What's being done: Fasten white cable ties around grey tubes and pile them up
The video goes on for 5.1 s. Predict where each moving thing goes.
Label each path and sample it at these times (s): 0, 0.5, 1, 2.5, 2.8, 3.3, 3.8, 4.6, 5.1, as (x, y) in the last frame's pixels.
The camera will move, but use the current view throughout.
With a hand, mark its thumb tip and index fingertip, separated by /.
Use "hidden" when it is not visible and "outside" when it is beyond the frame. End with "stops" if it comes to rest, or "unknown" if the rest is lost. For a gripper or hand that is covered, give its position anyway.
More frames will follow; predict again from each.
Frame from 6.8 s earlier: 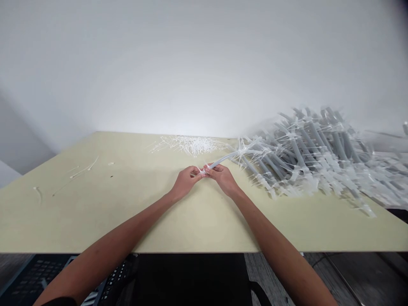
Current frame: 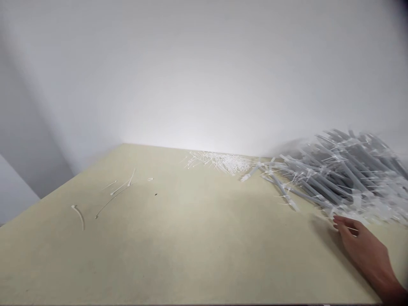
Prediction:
grey Y-shaped tube: hidden hidden (132, 244) (281, 190) (280, 192) (286, 198) (290, 202) stops
white cable tie: hidden hidden hidden (192, 163) (206, 165) (263, 177) (269, 181) (270, 182) (273, 182)

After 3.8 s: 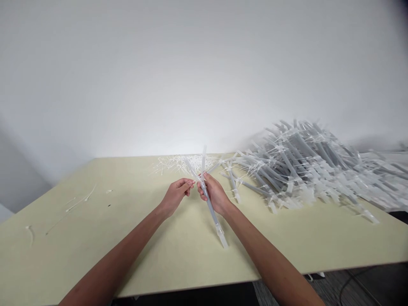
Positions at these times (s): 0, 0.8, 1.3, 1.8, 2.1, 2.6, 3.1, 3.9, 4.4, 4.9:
left hand: (191, 182)/(195, 184) (192, 185)/(194, 188) (192, 185)/(193, 188) (192, 185)/(192, 190) (192, 185)/(191, 191) (192, 187)/(190, 192) (191, 185)/(192, 190) (191, 186)/(193, 199) (191, 183)/(195, 192) (193, 183)/(193, 189)
right hand: (206, 173)/(200, 177) (200, 179)/(202, 178) (201, 179)/(202, 178) (197, 181)/(200, 180) (196, 185)/(199, 177) (197, 183)/(200, 177) (203, 178)/(199, 175) (200, 180)/(197, 182) (205, 177)/(197, 181) (199, 180)/(192, 183)

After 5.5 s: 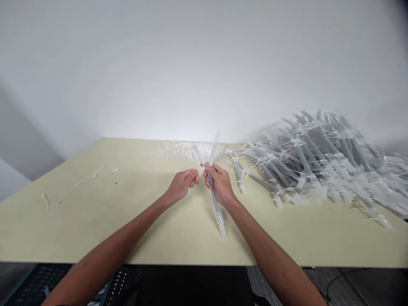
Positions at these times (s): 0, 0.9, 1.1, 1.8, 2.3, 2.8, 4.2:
white cable tie: hidden hidden (183, 155) (205, 173) (198, 168) (201, 166) (203, 174)
left hand: (196, 171)/(197, 184) (183, 158)/(182, 156) (183, 157)/(183, 158) (207, 178)/(206, 180) (193, 172)/(200, 166) (188, 168)/(191, 167) (200, 177)/(202, 178)
right hand: (208, 166)/(204, 168) (211, 168)/(209, 166) (214, 165)/(210, 165) (206, 171)/(206, 170) (203, 179)/(201, 177) (211, 168)/(203, 168) (206, 169)/(204, 172)

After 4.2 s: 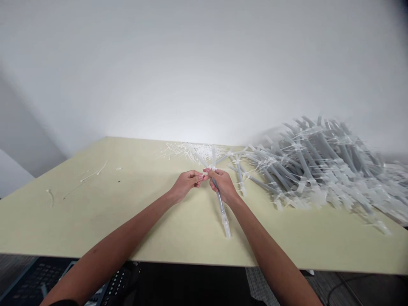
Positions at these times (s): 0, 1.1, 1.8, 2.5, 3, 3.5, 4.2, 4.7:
left hand: (203, 177)/(204, 178) (201, 174)/(201, 180) (199, 179)/(196, 182) (202, 171)/(202, 175) (203, 175)/(201, 188) (202, 170)/(203, 176) (205, 171)/(203, 179) (203, 176)/(202, 188)

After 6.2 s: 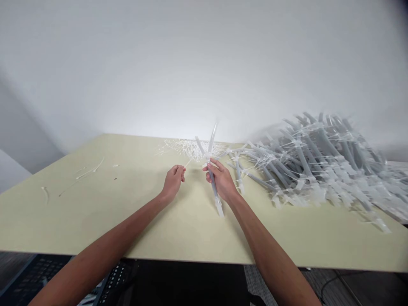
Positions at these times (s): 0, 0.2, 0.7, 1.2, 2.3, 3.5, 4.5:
grey Y-shaped tube: (212, 176) (211, 172) (204, 181) (204, 183) stops
white cable tie: (189, 162) (194, 167) (193, 166) (194, 165) (196, 172) (199, 175) (196, 169)
left hand: (183, 168)/(184, 174) (183, 169)/(184, 177) (188, 167)/(188, 176) (188, 167)/(191, 173) (196, 173)/(196, 176) (195, 172)/(197, 176) (194, 170)/(194, 175)
right hand: (211, 165)/(208, 160) (212, 163)/(212, 157) (205, 170)/(200, 165) (209, 165)/(200, 166) (201, 172)/(201, 171) (203, 168)/(204, 172) (204, 168)/(201, 171)

